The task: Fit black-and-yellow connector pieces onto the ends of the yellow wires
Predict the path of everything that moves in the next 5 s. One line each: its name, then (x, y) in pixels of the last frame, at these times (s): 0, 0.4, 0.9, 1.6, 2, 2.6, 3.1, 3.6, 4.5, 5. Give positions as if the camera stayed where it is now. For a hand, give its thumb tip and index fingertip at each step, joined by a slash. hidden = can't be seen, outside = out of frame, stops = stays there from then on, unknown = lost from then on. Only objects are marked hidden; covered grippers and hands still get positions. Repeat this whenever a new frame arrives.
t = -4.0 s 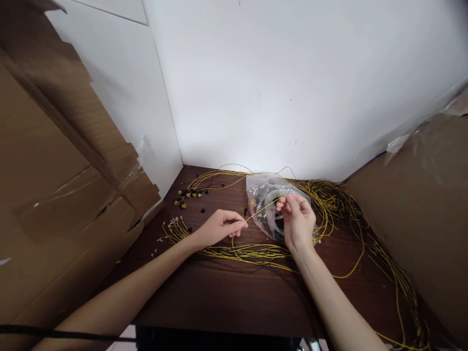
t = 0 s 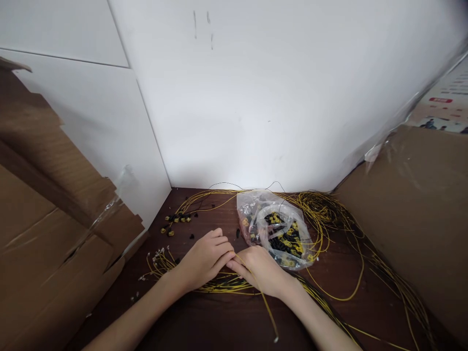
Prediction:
yellow wire: (238, 256) (227, 249) (222, 250) (226, 246) (226, 250) (233, 245) (225, 233) (221, 219) (224, 219) (226, 217)
left hand: (234, 253)/(230, 264) (230, 239)/(224, 256) (218, 222)/(222, 224) (221, 224)/(211, 242) (213, 214)/(209, 230) (235, 251)/(228, 263) (219, 223)/(216, 235) (209, 213)/(208, 222) stops
right hand: (229, 263)/(241, 273) (230, 261)/(242, 278) (230, 260)/(242, 276) (231, 260)/(244, 276) (231, 261)/(243, 275) (232, 257)/(239, 273) (233, 257)/(240, 275) (243, 238)/(236, 247) (240, 246)/(242, 259) (246, 251)/(242, 254)

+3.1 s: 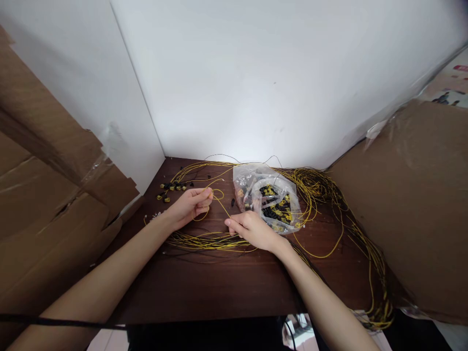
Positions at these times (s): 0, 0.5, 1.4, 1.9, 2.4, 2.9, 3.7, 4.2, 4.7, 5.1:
yellow wire: (219, 200) (216, 187) (219, 187) (220, 186) (222, 186) (226, 182) (228, 192) (221, 221) stops
left hand: (213, 191)/(210, 201) (203, 182)/(203, 189) (206, 185)/(205, 191) (204, 183)/(204, 190) (204, 183)/(204, 190) (208, 185)/(206, 191) (209, 187)/(214, 191) stops
right hand: (226, 221)/(232, 237) (237, 205)/(230, 213) (233, 211)/(235, 223) (239, 216)/(234, 219) (253, 202)/(245, 210) (282, 180)/(278, 185) (297, 176)/(293, 180) (264, 202)/(266, 206) (263, 207)/(260, 207) (262, 210)/(260, 211)

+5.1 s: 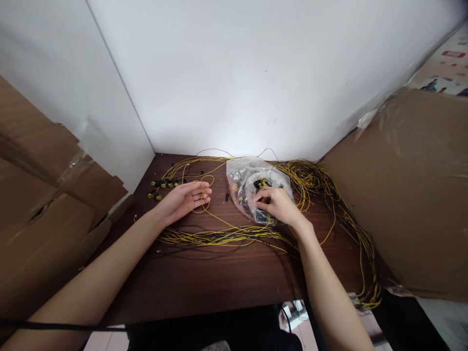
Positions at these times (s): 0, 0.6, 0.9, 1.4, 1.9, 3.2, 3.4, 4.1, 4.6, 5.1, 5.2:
yellow wire: (216, 216) (215, 217) (215, 217) (215, 217) (214, 220) (215, 218) (215, 218) (215, 218) (215, 217) (219, 229) (217, 229)
yellow connector cap: hidden hidden hidden hidden hidden (264, 196) (264, 196) (263, 196) (263, 195) (211, 229) (207, 227)
small black connector piece: hidden hidden hidden hidden hidden hidden hidden hidden (260, 184) (227, 198) (224, 201)
left hand: (201, 186)/(208, 185) (201, 186)/(208, 185) (201, 185)/(208, 185) (202, 186)/(208, 186) (202, 185)/(208, 185) (202, 186)/(208, 185) (202, 186)/(207, 185) (202, 186)/(208, 186) (205, 187)/(209, 187) (219, 206)/(223, 200) (220, 207)/(224, 201)
right hand: (256, 204)/(254, 205) (256, 200)/(253, 203) (256, 199)/(254, 202) (257, 197)/(255, 199) (254, 197)/(254, 199) (264, 185)/(264, 189) (259, 193)/(257, 196) (257, 200)/(253, 203) (264, 186)/(260, 184) (236, 204)/(232, 202) (232, 207)/(227, 208)

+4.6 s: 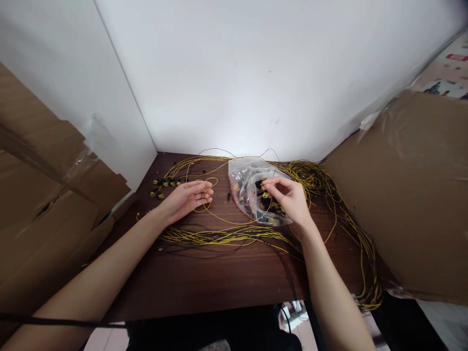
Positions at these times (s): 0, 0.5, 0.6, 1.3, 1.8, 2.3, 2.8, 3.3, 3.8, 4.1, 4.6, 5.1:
yellow wire: (217, 216) (221, 228) (219, 228) (207, 216) (208, 219) stops
yellow connector cap: (265, 195) (213, 228) (209, 226) stops
small black connector piece: (262, 184) (230, 197) (226, 201) (227, 202) (224, 199) (220, 198) (221, 201) (220, 201) (219, 199) (221, 203) stops
left hand: (207, 186)/(212, 186) (222, 206)/(225, 199) (222, 207)/(226, 200) (217, 198)/(220, 195) (222, 204)/(224, 198) (221, 201)/(216, 198) (222, 204)/(220, 202) (221, 203)/(221, 192) (220, 202)/(218, 196) (221, 204)/(223, 202) (223, 207)/(224, 204) (222, 208)/(224, 206)
right hand: (266, 186)/(263, 184) (239, 203)/(235, 202) (234, 207)/(230, 207) (232, 206)/(225, 203) (228, 203)/(227, 203) (225, 204)/(222, 204) (226, 204)/(222, 205) (225, 205)/(221, 205) (225, 207)/(220, 206) (226, 205)/(223, 205) stops

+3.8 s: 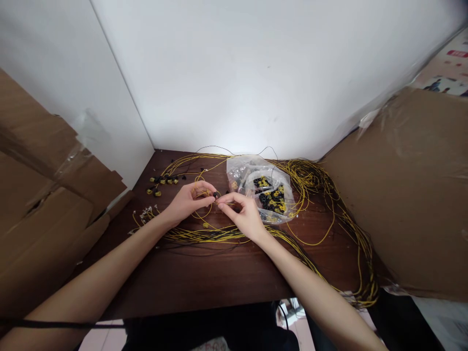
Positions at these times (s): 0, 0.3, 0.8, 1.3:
left hand: (217, 200)/(216, 194) (218, 202)/(220, 200) (220, 205)/(221, 202) (219, 205)/(221, 204)

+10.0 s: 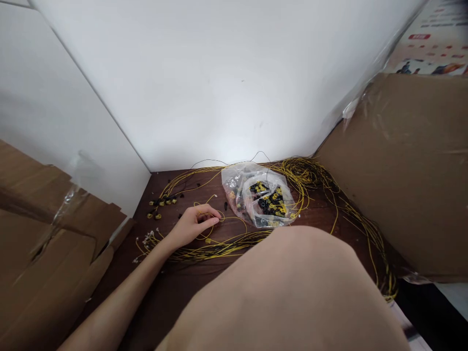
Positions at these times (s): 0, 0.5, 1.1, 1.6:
yellow wire: (222, 219) (220, 220) (215, 218) (206, 227)
left hand: (219, 219)/(220, 221) (219, 220)/(220, 221) (217, 217)/(219, 218) (214, 213)/(216, 212)

